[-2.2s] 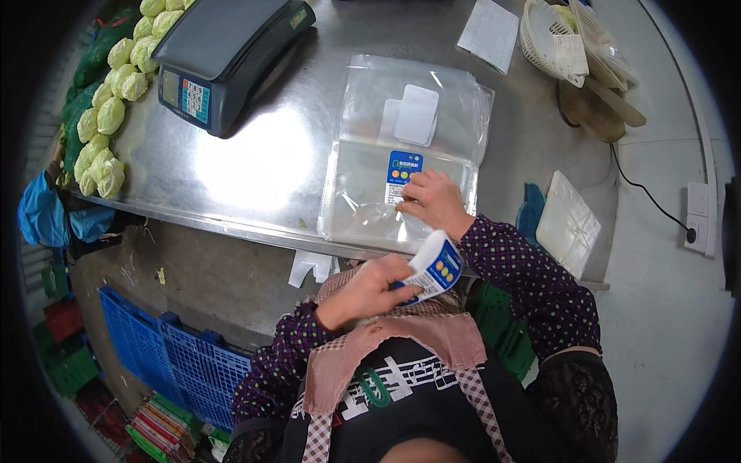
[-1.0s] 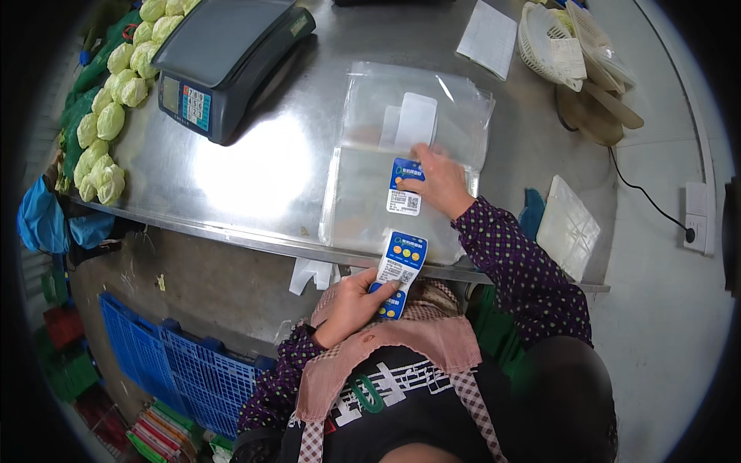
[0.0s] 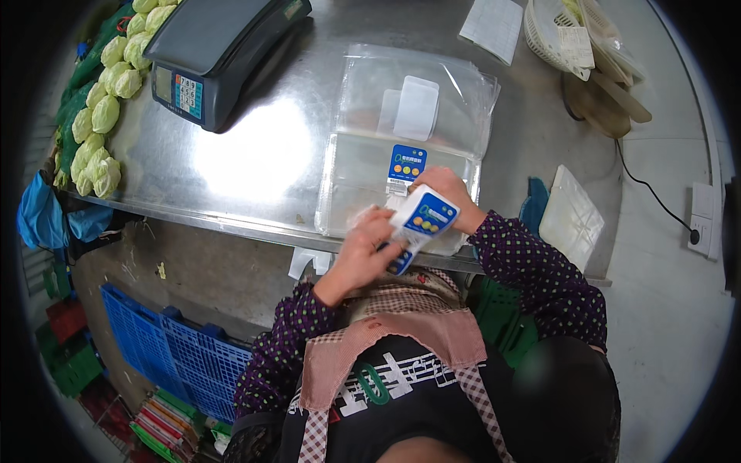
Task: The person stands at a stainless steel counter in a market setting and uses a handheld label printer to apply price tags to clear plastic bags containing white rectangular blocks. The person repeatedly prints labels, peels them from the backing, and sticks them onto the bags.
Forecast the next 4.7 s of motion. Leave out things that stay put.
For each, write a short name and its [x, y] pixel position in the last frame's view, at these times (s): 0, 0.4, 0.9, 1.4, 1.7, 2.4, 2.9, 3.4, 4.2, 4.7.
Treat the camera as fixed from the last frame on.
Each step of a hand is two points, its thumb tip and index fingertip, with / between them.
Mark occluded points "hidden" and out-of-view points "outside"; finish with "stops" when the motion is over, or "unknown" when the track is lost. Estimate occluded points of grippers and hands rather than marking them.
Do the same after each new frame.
strip of blue labels on white backing: [415, 227] [395, 222] [398, 262] [414, 250] [424, 249] [396, 217] [394, 228] [397, 255] [404, 222] [393, 260]
blue and white label: [405, 174] [418, 106] [418, 106] [418, 106] [418, 106] hidden hidden hidden hidden hidden
blue and white label: [424, 222] [403, 208] [405, 173] [406, 170] [405, 170] [417, 107] [417, 107] [417, 107] hidden hidden
blue and white label: hidden [392, 253] [403, 248] [422, 249] [433, 249] [402, 206] [405, 213] [406, 171] [418, 108] [418, 108]
blue and white label: hidden hidden hidden hidden hidden [393, 251] [397, 246] [401, 241] [411, 212] [393, 257]
clear plastic bag: [397, 191] [417, 96] [417, 96] [417, 96] [417, 96] hidden hidden hidden hidden hidden
clear plastic bag: hidden [395, 192] [395, 192] [397, 189] [397, 189] [415, 97] [415, 97] [415, 97] hidden hidden
left hand: [402, 248]/[400, 237] [395, 228]/[392, 217] [394, 273]/[391, 268] [408, 278]/[408, 265] [411, 278]/[412, 263] [396, 235]/[392, 228] [398, 231]/[395, 218] [391, 269]/[389, 260] [396, 240]/[395, 234] [393, 260]/[388, 257]
right hand: [414, 193]/[415, 190] [408, 200]/[408, 186] [402, 168]/[414, 145] [410, 202]/[416, 192] [409, 207]/[415, 198] [413, 186]/[412, 173] [406, 220]/[404, 207] [410, 177]/[420, 152] [437, 167]/[436, 156] [404, 222]/[401, 210]

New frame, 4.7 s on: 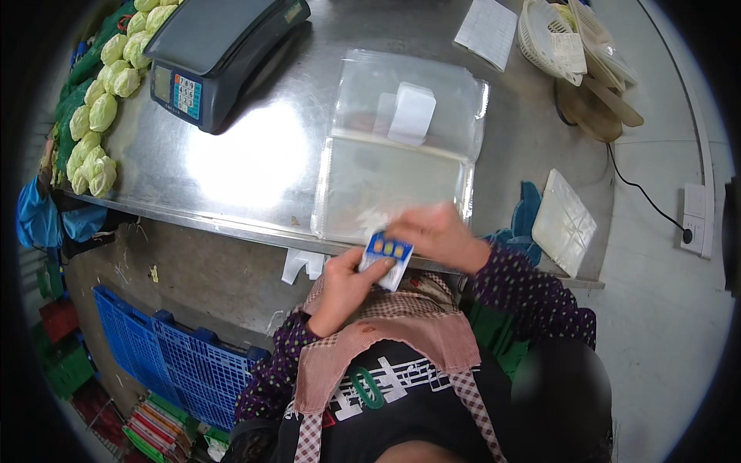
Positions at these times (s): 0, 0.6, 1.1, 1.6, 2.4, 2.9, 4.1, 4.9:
strip of blue labels on white backing: [387, 262] [416, 270] [399, 231] [394, 222] [385, 259] [400, 226] [408, 269] [409, 251]
blue and white label: [387, 258] [400, 173] [410, 115] [410, 115] [410, 115] hidden hidden hidden
blue and white label: hidden [424, 268] [403, 225] [402, 212] [399, 173] [411, 112] stops
blue and white label: hidden hidden hidden hidden [390, 247] [408, 219] [403, 175] [401, 176]
blue and white label: hidden hidden hidden hidden hidden hidden [415, 265] [418, 249]
clear plastic bag: [394, 192] [395, 191] [406, 111] [408, 102] [408, 102] hidden hidden hidden
clear plastic bag: hidden hidden hidden [390, 195] [390, 195] [407, 105] stops
left hand: [387, 262]/[382, 260] [400, 292]/[401, 279] [389, 248]/[389, 237] [395, 243]/[394, 228] [384, 274]/[383, 263] [390, 248]/[389, 235] [394, 286]/[395, 275] [398, 274]/[400, 260]
right hand: [398, 224]/[395, 212] [403, 210]/[410, 196] [420, 150]/[425, 149] [407, 212]/[405, 192] [404, 198]/[411, 165] [435, 135]/[436, 134] [408, 215]/[413, 198] [403, 203]/[409, 200]

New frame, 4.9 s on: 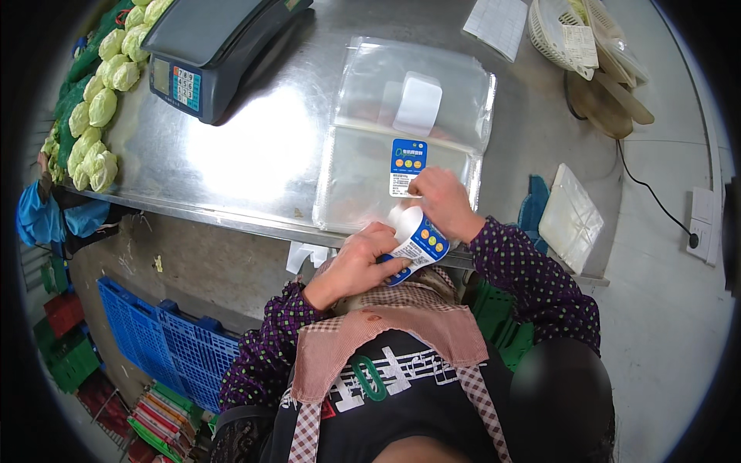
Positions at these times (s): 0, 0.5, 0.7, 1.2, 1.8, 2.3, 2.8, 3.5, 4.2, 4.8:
strip of blue labels on white backing: [415, 245] [398, 217] [397, 219] [393, 251] [417, 253] [401, 221] [388, 242] [422, 234] [392, 232] [445, 269]
blue and white label: [408, 168] [420, 105] [420, 105] [420, 105] [420, 105] hidden hidden hidden hidden hidden
blue and white label: [424, 244] [403, 206] [403, 208] [409, 166] [407, 164] [419, 105] [419, 105] [419, 105] hidden hidden
blue and white label: hidden hidden hidden [397, 239] [424, 250] [405, 211] [415, 171] [405, 164] [420, 108] [420, 108]
blue and white label: hidden hidden hidden hidden hidden hidden [390, 233] [439, 238] [396, 222] [417, 160]
clear plastic bag: [397, 185] [416, 92] [416, 92] [416, 92] [416, 92] hidden hidden hidden hidden hidden
clear plastic bag: hidden [396, 185] [396, 185] [396, 185] [398, 184] [413, 92] [413, 92] [413, 92] hidden hidden
clear plastic bag: hidden hidden hidden hidden hidden [395, 187] [395, 187] [396, 184] [416, 94] [416, 94]
left hand: [403, 268]/[405, 254] [390, 235]/[389, 227] [393, 230]/[392, 217] [393, 260]/[392, 254] [408, 276]/[405, 266] [391, 239]/[389, 229] [387, 256]/[383, 252] [398, 254]/[397, 243] [388, 241]/[384, 237] [426, 294]/[424, 282]
right hand: [410, 195]/[415, 192] [432, 141]/[434, 129] [406, 204]/[406, 194] [406, 169]/[420, 142] [410, 200]/[417, 194] [435, 133]/[437, 129] [415, 164]/[414, 152] [415, 187]/[416, 184] [409, 196]/[411, 183] [413, 199]/[420, 192]

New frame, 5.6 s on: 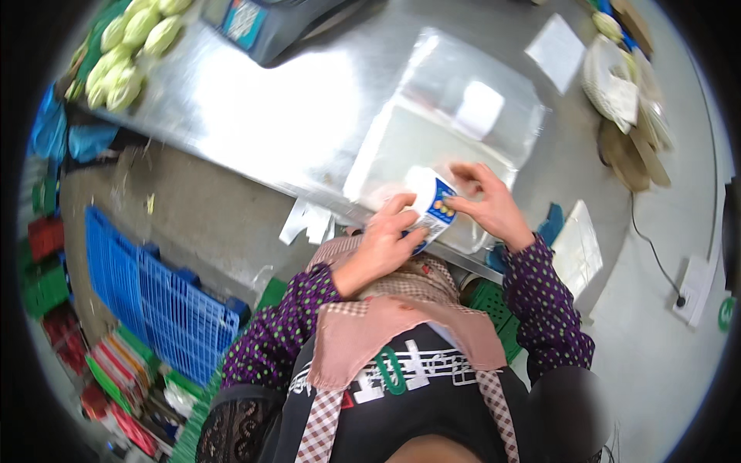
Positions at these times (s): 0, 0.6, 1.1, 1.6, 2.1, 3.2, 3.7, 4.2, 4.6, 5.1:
strip of blue labels on white backing: [428, 208] [416, 244] [448, 262] [427, 209] [413, 236] [428, 225] [412, 246] [442, 264] [435, 240] [428, 217]
blue and white label: [437, 208] [469, 163] [461, 160] [499, 107] [499, 107] hidden hidden hidden hidden hidden
blue and white label: hidden [425, 231] [455, 265] [433, 201] [469, 150] [480, 111] [480, 111] [480, 111] [480, 111] hidden
blue and white label: hidden hidden hidden hidden [426, 222] [439, 213] [455, 166] [449, 161] [448, 161] [484, 112]
blue and white label: hidden hidden hidden hidden hidden hidden [423, 235] [453, 262] [447, 232] [438, 203]
clear plastic bag: [426, 176] [426, 176] [434, 178] [484, 95] [484, 95] hidden hidden hidden hidden hidden
clear plastic bag: hidden hidden hidden hidden hidden [440, 180] [440, 180] [436, 177] [433, 180] [482, 99]
left hand: [423, 233]/[419, 222] [407, 254]/[400, 251] [421, 274]/[419, 265] [414, 223]/[414, 215] [407, 247]/[404, 242] [421, 228]/[418, 217] [407, 253]/[403, 251] [427, 278]/[423, 266] [427, 251]/[426, 240] [421, 226]/[415, 220]
right hand: [450, 198]/[454, 178] [457, 159]/[467, 143] [442, 192]/[454, 183] [461, 172]/[464, 159] [469, 151]/[474, 142] [439, 211]/[441, 200] [453, 155]/[465, 140] [438, 194]/[449, 189] [447, 184]/[450, 184] [466, 180]/[467, 170]

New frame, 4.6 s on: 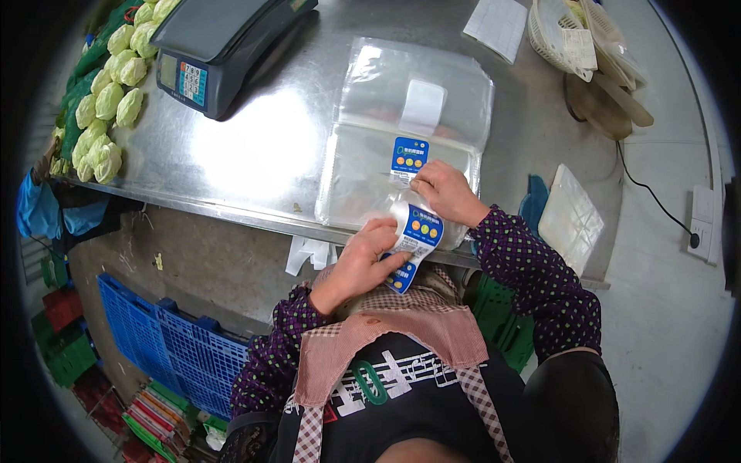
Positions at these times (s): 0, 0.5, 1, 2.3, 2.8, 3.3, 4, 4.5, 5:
strip of blue labels on white backing: [411, 243] [402, 223] [402, 229] [395, 217] [394, 215] [396, 244] [435, 269] [396, 222] [400, 238]
blue and white label: [409, 163] [426, 105] [426, 105] hidden hidden hidden hidden hidden hidden
blue and white label: [418, 233] [406, 207] [411, 210] [424, 106] [424, 106] [424, 106] [424, 106] hidden hidden
blue and white label: hidden [396, 252] [396, 254] [401, 199] [406, 202] [415, 162] [414, 161] [428, 106] [428, 106]
blue and white label: hidden hidden hidden [392, 244] [399, 240] [407, 237] [438, 285] [407, 204] [396, 217]
blue and white label: hidden hidden hidden hidden hidden hidden hidden [388, 245] [380, 263]
clear plastic bag: [398, 185] [420, 93] [420, 93] hidden hidden hidden hidden hidden hidden
clear plastic bag: hidden hidden hidden [400, 182] [400, 182] [400, 182] [399, 184] [418, 91] [418, 91]
left hand: [406, 256]/[403, 246] [396, 232]/[390, 229] [406, 228]/[401, 215] [389, 229]/[386, 222] [396, 222]/[388, 211] [387, 249]/[379, 251] [406, 268]/[406, 256] [391, 217]/[385, 223] [393, 218]/[375, 232]
right hand: [414, 186]/[418, 185] [426, 177]/[427, 166] [413, 209]/[413, 197] [420, 186]/[421, 165] [404, 215]/[407, 202] [410, 165]/[423, 136] [416, 186]/[419, 186] [415, 199]/[415, 178] [410, 211]/[406, 199]

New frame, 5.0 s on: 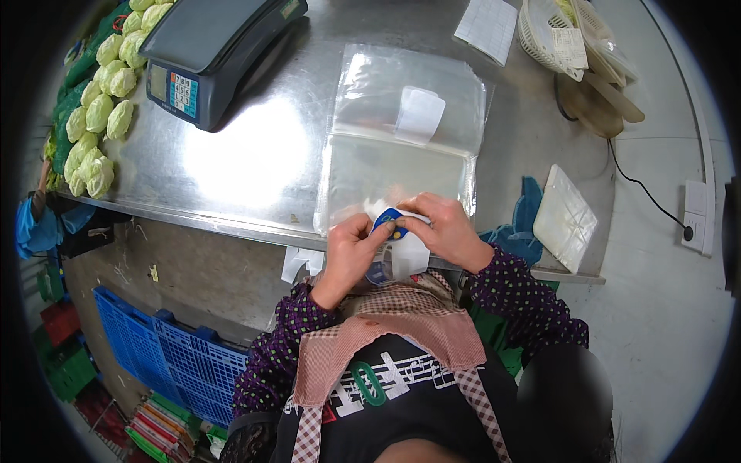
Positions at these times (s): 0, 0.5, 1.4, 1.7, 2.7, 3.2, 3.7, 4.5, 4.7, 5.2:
strip of blue labels on white backing: [396, 245] [389, 265] [400, 277] [403, 278] [389, 238] [398, 267] [400, 266] [401, 243] [399, 243] [394, 266]
blue and white label: [391, 225] [398, 236] [402, 170] [404, 169] [417, 113] [417, 113] [417, 113] hidden hidden hidden
blue and white label: [377, 271] [384, 288] hidden hidden [394, 217] [405, 176] [400, 172] [413, 110] stops
clear plastic bag: [395, 190] [395, 190] [395, 190] [394, 191] [409, 97] [409, 97] [409, 97] hidden hidden hidden
clear plastic bag: hidden hidden hidden hidden [393, 192] [393, 192] [393, 192] [409, 97] stops
left hand: [388, 226]/[371, 240] [395, 243]/[388, 243] [382, 266]/[384, 257] [392, 266]/[386, 263] [394, 249]/[390, 246] [393, 278]/[385, 277] [397, 278]/[388, 279] [388, 252]/[388, 246] [386, 251]/[384, 245] [373, 283]/[375, 275]
right hand: [405, 219]/[401, 207] [419, 200]/[413, 190] [395, 199]/[402, 146] [402, 216]/[406, 191] [419, 186]/[411, 177] [400, 173]/[403, 153] [397, 202]/[402, 148] [412, 143]/[414, 135] [391, 170]/[396, 147] [526, 263]/[533, 240]

